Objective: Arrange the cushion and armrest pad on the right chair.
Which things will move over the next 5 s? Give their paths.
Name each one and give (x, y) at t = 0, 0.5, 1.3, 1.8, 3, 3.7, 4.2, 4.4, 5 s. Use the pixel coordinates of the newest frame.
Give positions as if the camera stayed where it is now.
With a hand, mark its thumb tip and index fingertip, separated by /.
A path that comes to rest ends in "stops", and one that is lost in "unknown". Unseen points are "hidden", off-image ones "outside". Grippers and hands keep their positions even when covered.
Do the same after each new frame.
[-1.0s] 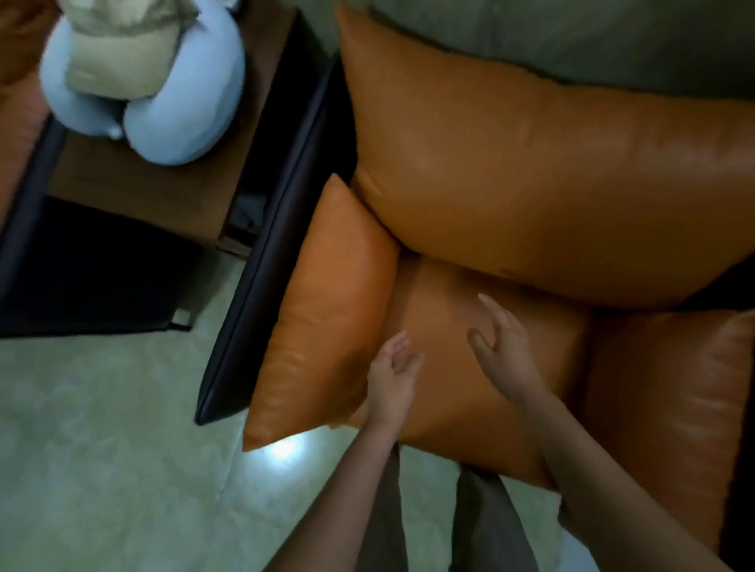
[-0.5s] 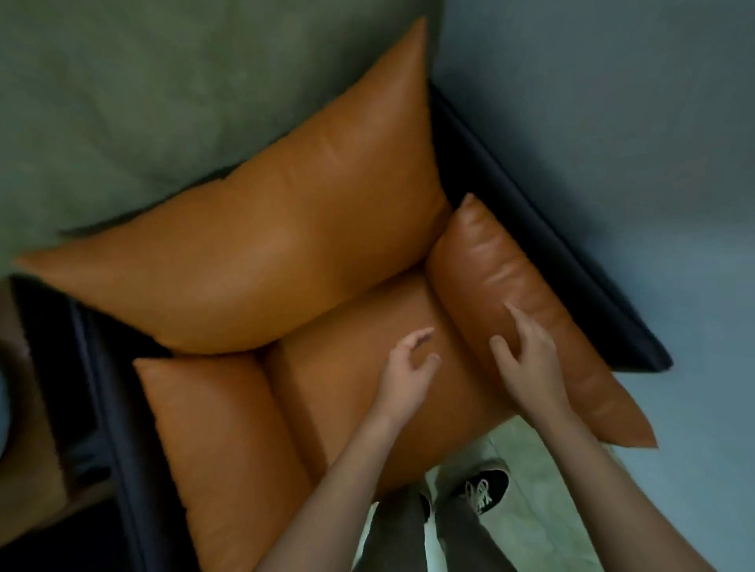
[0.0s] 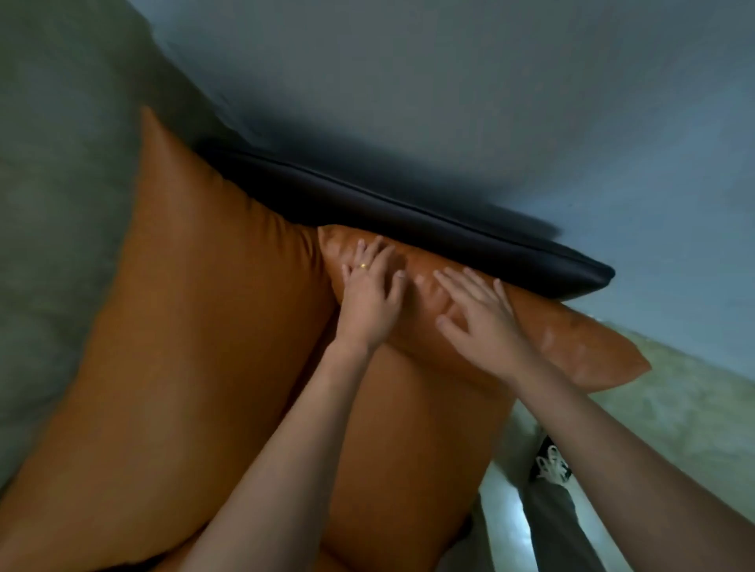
orange-brown leather armrest pad: (460, 316) (457, 311) (455, 314) (431, 308) (407, 290) (414, 295) stops
left hand: (399, 270)/(393, 246) (396, 269)/(388, 238) (516, 344)/(501, 297) (484, 333)/(462, 284) (374, 254)/(334, 228) (404, 382)/(379, 353) outside/(444, 567) outside (435, 562)/(398, 558)
right hand: (437, 315)/(435, 269) (430, 317)/(440, 270) (584, 368)/(628, 323) (522, 359)/(561, 308) (462, 313)/(491, 272) (517, 400)/(502, 361) (547, 547)/(507, 511) outside/(502, 556) (432, 549)/(405, 528)

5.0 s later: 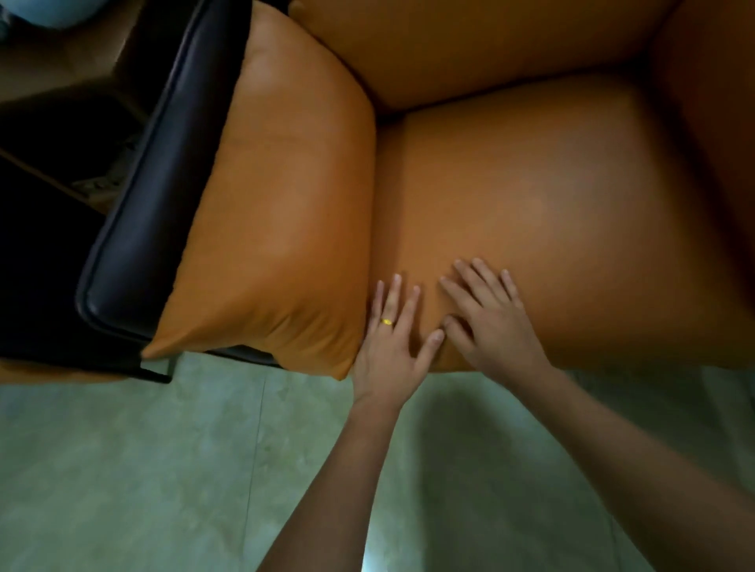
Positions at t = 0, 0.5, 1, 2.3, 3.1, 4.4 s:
left hand: (437, 328)/(413, 285) (420, 324)/(407, 290) (420, 328)/(407, 295) (522, 321)/(509, 283) (517, 310)/(508, 276) (608, 324)/(616, 284)
right hand: (447, 320)/(445, 282) (445, 317)/(444, 280) (445, 320)/(445, 282) (573, 316)/(572, 279) (576, 307)/(575, 272) (718, 320)/outside

